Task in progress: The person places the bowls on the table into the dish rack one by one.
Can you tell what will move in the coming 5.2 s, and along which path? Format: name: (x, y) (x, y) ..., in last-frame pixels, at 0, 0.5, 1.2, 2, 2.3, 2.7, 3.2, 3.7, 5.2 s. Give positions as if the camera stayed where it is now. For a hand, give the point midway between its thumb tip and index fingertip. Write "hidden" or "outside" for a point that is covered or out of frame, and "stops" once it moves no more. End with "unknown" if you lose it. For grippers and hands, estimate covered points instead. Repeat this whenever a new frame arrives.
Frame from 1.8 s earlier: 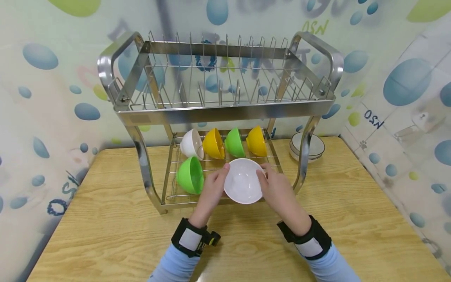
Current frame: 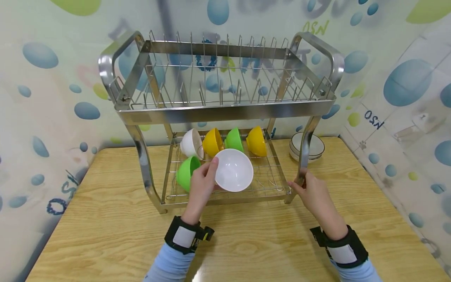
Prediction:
plain white bowl: (233, 171) (224, 166) (216, 162) (218, 165) (218, 166) (218, 167) (218, 170) (218, 170) (216, 175)
left hand: (216, 161) (213, 159) (213, 161) (215, 164) (215, 164) (214, 166) (213, 168) (213, 170) (217, 165)
right hand: (289, 183) (289, 182) (289, 182) (289, 181) (289, 181) (289, 181) (289, 181) (289, 181) (314, 158)

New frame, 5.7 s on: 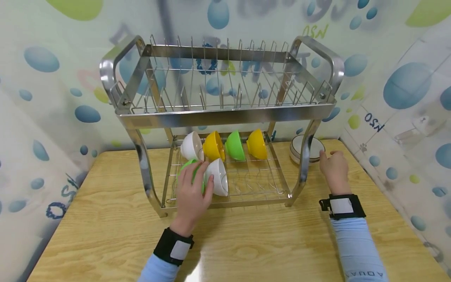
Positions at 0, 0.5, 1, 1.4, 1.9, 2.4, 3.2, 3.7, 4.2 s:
white bowl with brown rim: (308, 147) (308, 147) (308, 147) (307, 147) (308, 148) (308, 147) (313, 140) (326, 146) (332, 155)
left hand: (206, 171) (192, 172) (186, 173) (186, 173) (187, 171) (187, 170) (193, 164) (195, 161) (198, 160)
right hand: (324, 152) (317, 154) (316, 157) (318, 157) (320, 154) (322, 148) (327, 133) (340, 141) (348, 150)

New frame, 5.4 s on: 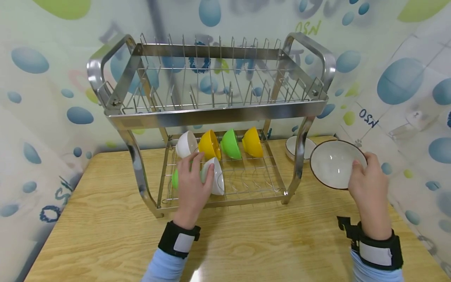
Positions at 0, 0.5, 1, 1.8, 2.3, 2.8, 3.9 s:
white bowl with brown rim: (338, 164) (329, 171) (307, 175) (283, 180) (271, 182) (262, 182) (249, 184)
left hand: (204, 160) (211, 161) (219, 163) (227, 166) (233, 169) (234, 170) (229, 167)
right hand: (358, 156) (347, 158) (322, 161) (296, 164) (284, 168) (273, 168) (258, 168)

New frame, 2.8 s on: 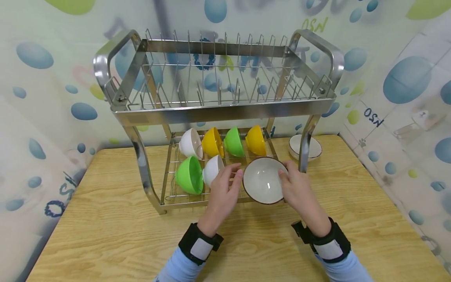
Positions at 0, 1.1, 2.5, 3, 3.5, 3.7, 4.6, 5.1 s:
white bowl with brown rim: (266, 180) (254, 182) (249, 178) (249, 177) (248, 177) (248, 176) (248, 167) (247, 158)
left hand: (238, 168) (233, 165) (229, 165) (229, 164) (228, 164) (228, 162) (240, 154) (244, 150)
right hand: (277, 167) (262, 166) (288, 163) (302, 170) (290, 178) stops

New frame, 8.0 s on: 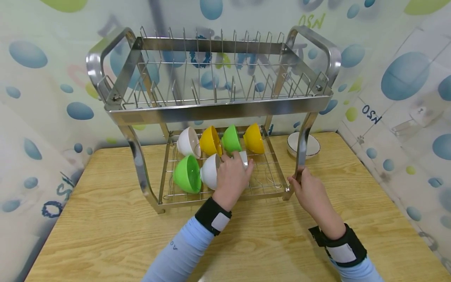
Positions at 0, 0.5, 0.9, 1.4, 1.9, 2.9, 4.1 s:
white bowl with brown rim: (242, 162) (242, 165) (242, 164) (242, 166) (242, 166) (238, 171) (238, 171)
left hand: (239, 157) (238, 159) (238, 158) (238, 159) (239, 159) (238, 165) (209, 170)
right hand: (289, 177) (289, 177) (289, 177) (289, 177) (289, 178) (292, 169) (320, 153)

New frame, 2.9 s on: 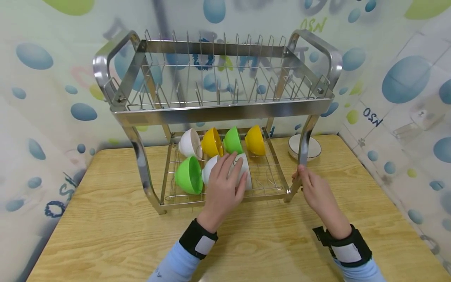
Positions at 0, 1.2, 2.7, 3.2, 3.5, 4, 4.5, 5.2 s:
white bowl with speckled dark rim: (304, 146) (304, 146) (304, 148) (308, 148) (310, 148) (315, 148) (322, 150) (335, 153)
left hand: (240, 166) (211, 171) (187, 169) (189, 168) (188, 167) (188, 165) (189, 162) (193, 156)
right hand: (293, 171) (322, 155) (312, 157) unknown

